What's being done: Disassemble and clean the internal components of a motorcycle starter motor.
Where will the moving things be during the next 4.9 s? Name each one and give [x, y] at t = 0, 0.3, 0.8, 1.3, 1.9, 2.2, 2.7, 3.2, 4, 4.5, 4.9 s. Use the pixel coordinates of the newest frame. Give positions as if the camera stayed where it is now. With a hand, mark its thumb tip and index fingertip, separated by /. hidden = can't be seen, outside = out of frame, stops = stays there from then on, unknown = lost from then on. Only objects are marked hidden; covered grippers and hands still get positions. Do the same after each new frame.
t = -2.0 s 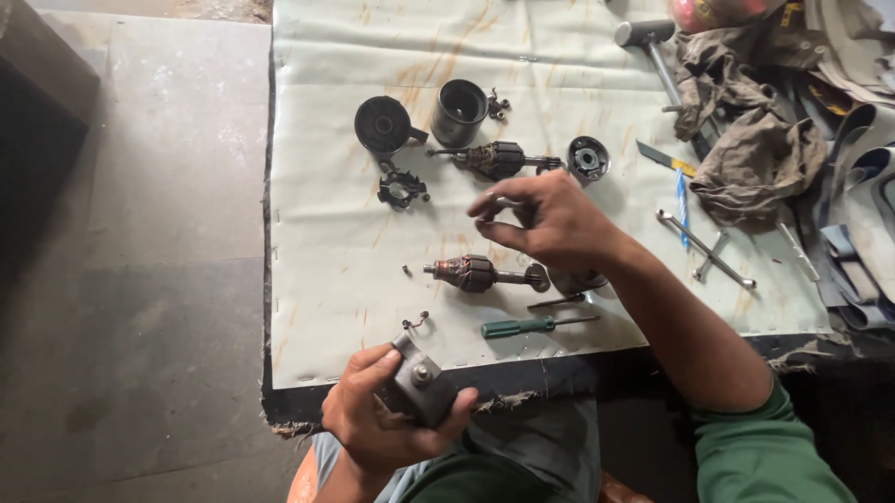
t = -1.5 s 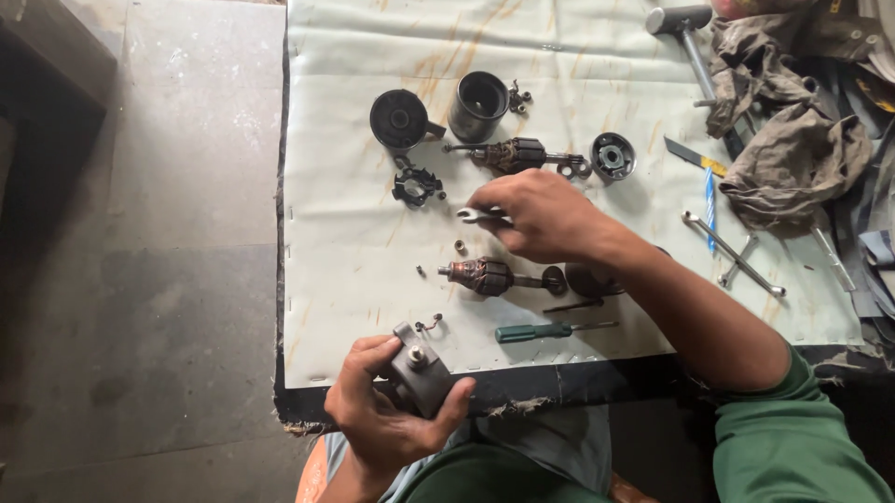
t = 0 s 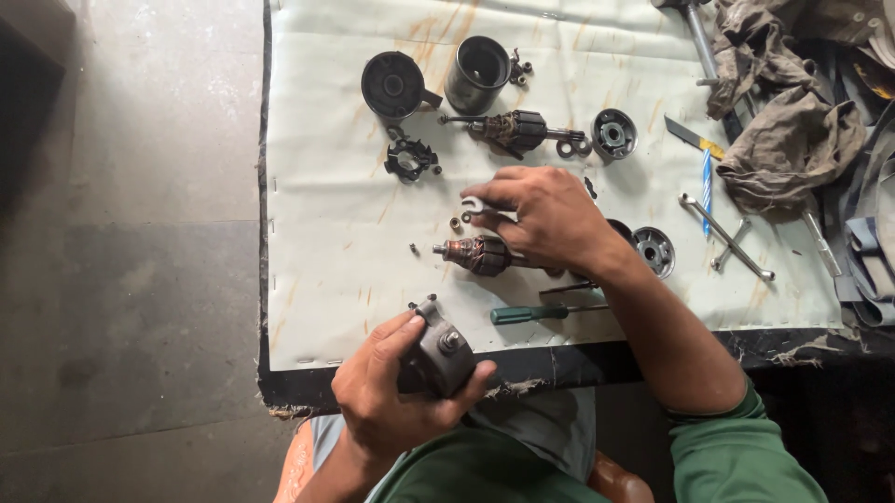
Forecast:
gray metal motor end housing: [438, 354] [435, 356] [442, 355] [440, 359] [441, 363] [440, 385] [430, 381] [431, 360] [442, 372] [439, 356] [443, 358]
silver open-ended wrench: [492, 210] [540, 274] [491, 359] [481, 356] [482, 357] [474, 375] [494, 303] [479, 361] [483, 365] [525, 317] [532, 304]
black terminal bushing: [447, 342] [443, 340] [459, 349] [456, 347] [457, 350] [451, 374] [441, 371] [447, 350] [457, 367] [448, 342] [451, 344]
left hand: [487, 364]/[414, 318] [476, 353]/[413, 314] [489, 363]/[418, 332] [477, 358]/[416, 339] [473, 359]/[418, 343] [475, 389]/[422, 350] [473, 390]/[417, 346] [473, 354]/[404, 346] [482, 364]/[414, 353] [478, 347]/[412, 332] [481, 347]/[416, 332]
right hand: [476, 224]/[471, 197] [527, 277]/[508, 244] [487, 374]/[482, 338] [476, 367]/[475, 338] [479, 363]/[476, 337] [478, 373]/[468, 348] [495, 311]/[474, 298] [481, 372]/[472, 335] [504, 363]/[468, 333] [536, 329]/[520, 299] [539, 313]/[534, 288]

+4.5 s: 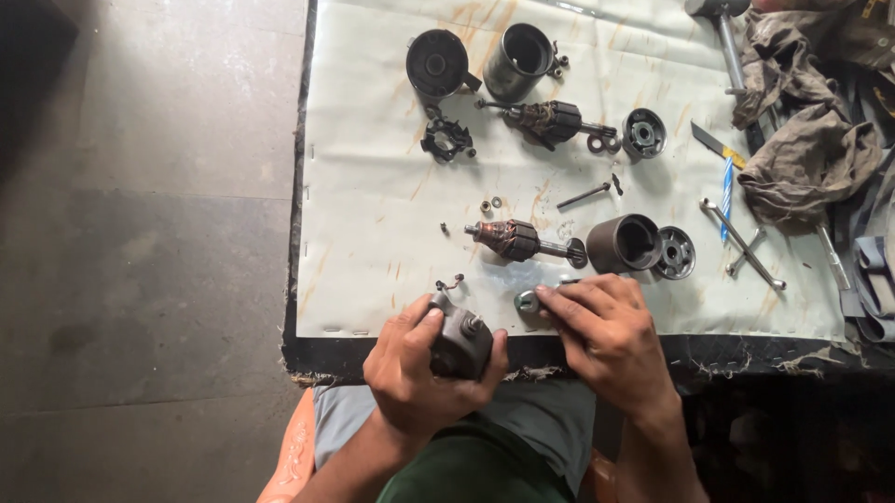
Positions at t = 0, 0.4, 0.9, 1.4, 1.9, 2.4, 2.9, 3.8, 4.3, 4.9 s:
silver open-ended wrench: [545, 306] [552, 294] [547, 311] [556, 301] [564, 291] stops
black terminal bushing: [470, 326] [473, 328] [477, 331] [487, 335] [485, 336] [489, 334] [488, 333] [489, 336] stops
left hand: [498, 332]/[435, 313] [501, 333]/[439, 313] [503, 332]/[440, 316] [498, 340]/[449, 319] [498, 340]/[444, 315] [500, 342]/[447, 316] [500, 342]/[447, 315] [502, 343]/[448, 314] [502, 347]/[448, 318] [500, 354]/[451, 323]
right hand: [554, 320]/[542, 287] [557, 303]/[556, 277] [524, 313]/[534, 299] [486, 345]/[499, 320] [484, 354]/[490, 319] [490, 353]/[493, 322] [493, 352]/[491, 323] [494, 354]/[492, 324] [498, 358]/[491, 325] [493, 364]/[497, 325]

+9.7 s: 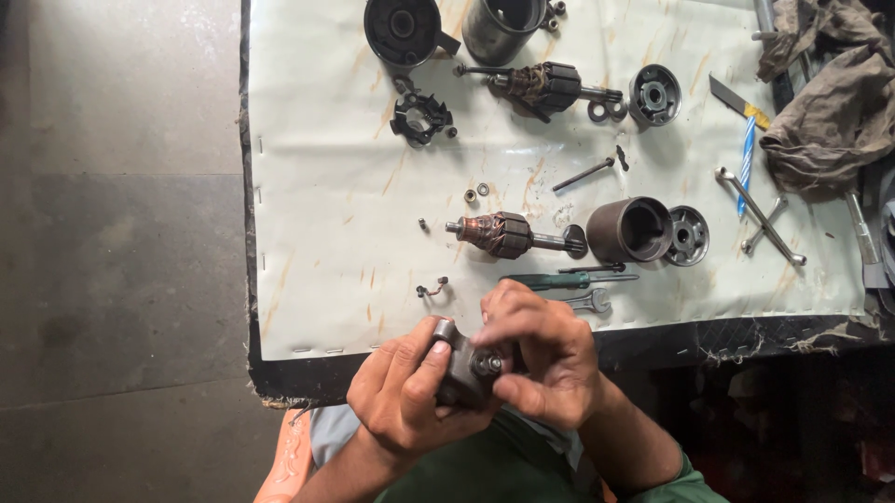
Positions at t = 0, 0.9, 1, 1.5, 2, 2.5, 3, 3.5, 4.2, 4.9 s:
left hand: [494, 381]/[437, 340] [494, 380]/[436, 342] [494, 376]/[436, 343] [499, 368]/[436, 341] [499, 369]/[437, 339] [497, 379]/[439, 340] [491, 373]/[440, 343] [497, 378]/[440, 344] [499, 371]/[438, 346] [507, 367]/[437, 346]

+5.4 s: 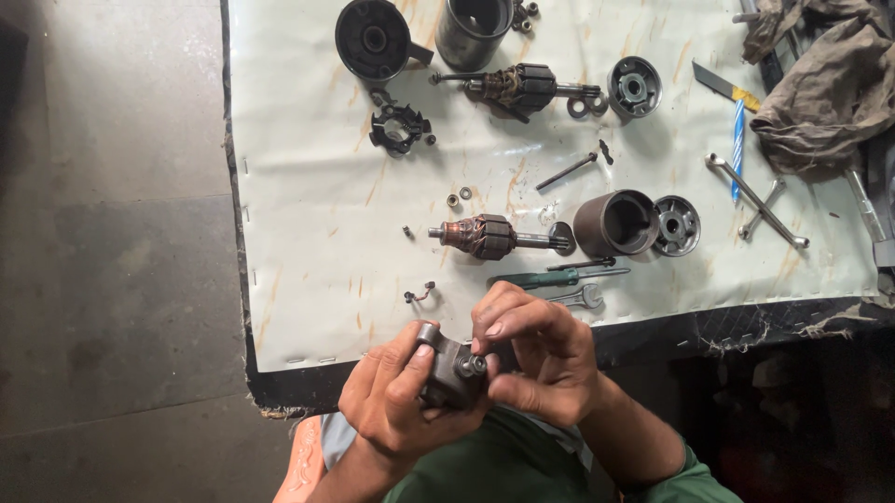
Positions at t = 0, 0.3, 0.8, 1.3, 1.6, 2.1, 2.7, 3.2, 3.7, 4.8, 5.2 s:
black terminal bushing: [470, 365] [471, 363] [474, 363] [467, 364] [468, 360] [471, 357] [471, 353] [446, 259] [425, 180] stops
left hand: [490, 364]/[421, 347] [489, 370]/[423, 346] [492, 385]/[425, 346] [491, 354]/[425, 346] [481, 363]/[424, 343] stops
right hand: [491, 386]/[493, 334] [477, 392]/[494, 331] [482, 385]/[482, 339] [521, 321]/[514, 291] [481, 380]/[465, 337] [474, 385]/[463, 348] [472, 382]/[461, 346] [468, 233]/[458, 201] [430, 208]/[415, 171] [418, 190]/[402, 183] [418, 195]/[398, 177]

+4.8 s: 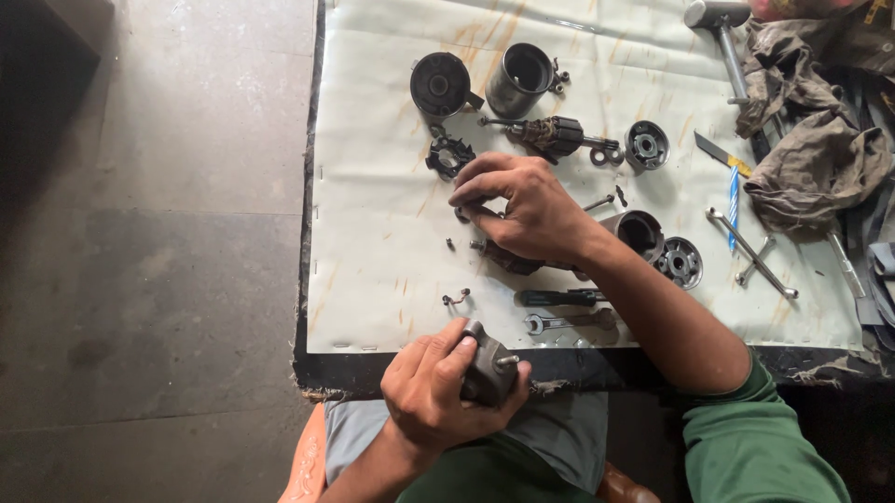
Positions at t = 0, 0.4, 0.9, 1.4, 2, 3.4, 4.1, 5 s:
gray metal motor end housing: [487, 367] [486, 368] [486, 369] [456, 382] [497, 468] [503, 499] [493, 470] [492, 482]
left hand: [521, 360]/[467, 337] [521, 360]/[466, 338] [520, 362]/[467, 341] [499, 395]/[438, 343] [472, 420]/[522, 440] [485, 453]/[535, 453] [476, 444]/[498, 436] [490, 464]/[490, 446]
right hand: [466, 212]/[454, 205] [463, 219]/[448, 202] [517, 228]/[510, 201] [578, 317]/[590, 304] [537, 394]/[522, 380] [519, 443]/[514, 435] [517, 454]/[519, 434] [518, 463]/[522, 445]

